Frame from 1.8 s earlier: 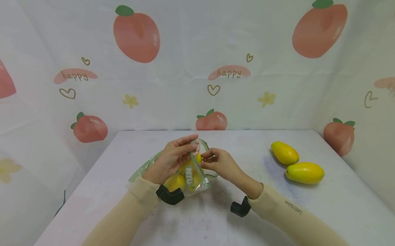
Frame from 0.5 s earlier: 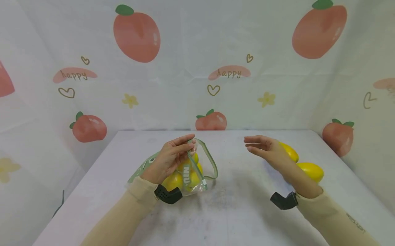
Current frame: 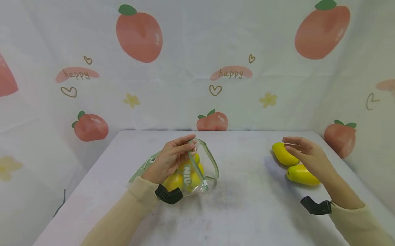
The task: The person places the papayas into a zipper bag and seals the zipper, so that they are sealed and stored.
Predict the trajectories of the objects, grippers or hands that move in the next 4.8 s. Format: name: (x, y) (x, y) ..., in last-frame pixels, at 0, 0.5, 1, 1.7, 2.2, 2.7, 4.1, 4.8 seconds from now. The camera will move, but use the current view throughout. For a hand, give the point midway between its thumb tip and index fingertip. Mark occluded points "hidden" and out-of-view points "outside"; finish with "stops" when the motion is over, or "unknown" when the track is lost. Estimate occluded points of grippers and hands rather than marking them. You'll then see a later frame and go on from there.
yellow papaya: (304, 175) (304, 175) (304, 175) (298, 181) (279, 174) (259, 167) (213, 164) (208, 163)
right hand: (285, 144) (312, 155) (310, 169) (298, 177) (279, 171) (260, 165) (211, 164) (207, 164)

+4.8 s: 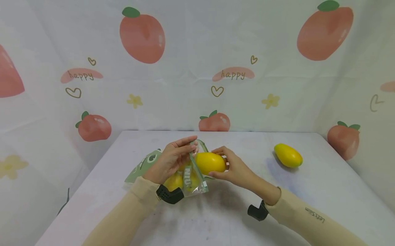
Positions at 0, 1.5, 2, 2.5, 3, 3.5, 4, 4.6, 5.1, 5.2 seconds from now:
yellow papaya: (209, 163) (198, 162) (194, 163) hidden hidden hidden hidden hidden hidden hidden
right hand: (208, 164) (204, 166) (200, 165) (204, 162) (216, 157) (241, 144) (266, 135) (286, 134) (287, 142) (286, 144)

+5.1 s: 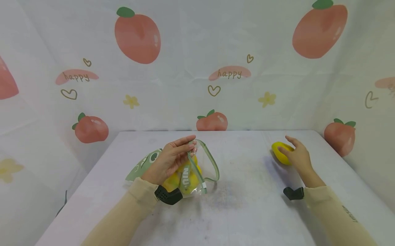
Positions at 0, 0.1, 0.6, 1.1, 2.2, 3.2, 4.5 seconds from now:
yellow papaya: (285, 153) (284, 153) (285, 153) (285, 154) (255, 147) (223, 162) (207, 159)
right hand: (284, 141) (283, 142) (284, 147) (285, 149) (252, 144) (221, 163) (206, 157)

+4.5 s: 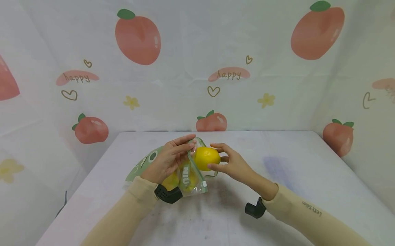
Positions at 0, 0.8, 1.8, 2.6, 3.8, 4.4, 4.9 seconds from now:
yellow papaya: (206, 159) (196, 165) (193, 167) (189, 172) (189, 172) stops
left hand: (192, 140) (193, 140) (193, 139) (192, 139) (190, 138) (189, 136) (186, 134)
right hand: (206, 157) (202, 162) (201, 161) (196, 167) (200, 164) (209, 159) (212, 172)

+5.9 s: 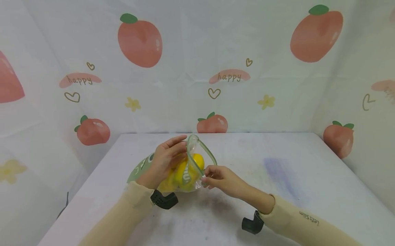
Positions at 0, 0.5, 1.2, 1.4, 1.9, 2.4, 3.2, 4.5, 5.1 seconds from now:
yellow papaya: (190, 169) (191, 166) (190, 168) (189, 169) (191, 170) (190, 169) (190, 168) (191, 173) (195, 176)
left hand: (183, 140) (187, 174) (201, 187) (198, 184) (199, 185) (201, 188) (201, 199) (199, 207) (201, 212)
right hand: (201, 182) (200, 181) (201, 179) (200, 180) (202, 181) (200, 176) (204, 153) (208, 147) (215, 141)

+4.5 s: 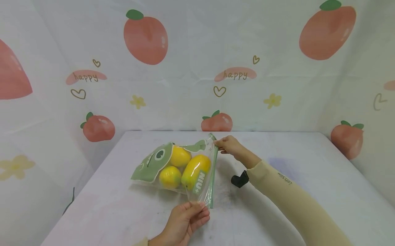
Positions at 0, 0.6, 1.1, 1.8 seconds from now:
clear zipper bag with green frog print: (179, 169) (184, 171) (185, 172) (188, 173)
yellow papaya: (196, 172) (200, 175) (202, 176) (206, 179)
left hand: (204, 206) (206, 211) (207, 215) (170, 166)
right hand: (212, 145) (220, 140) (220, 137) (221, 154)

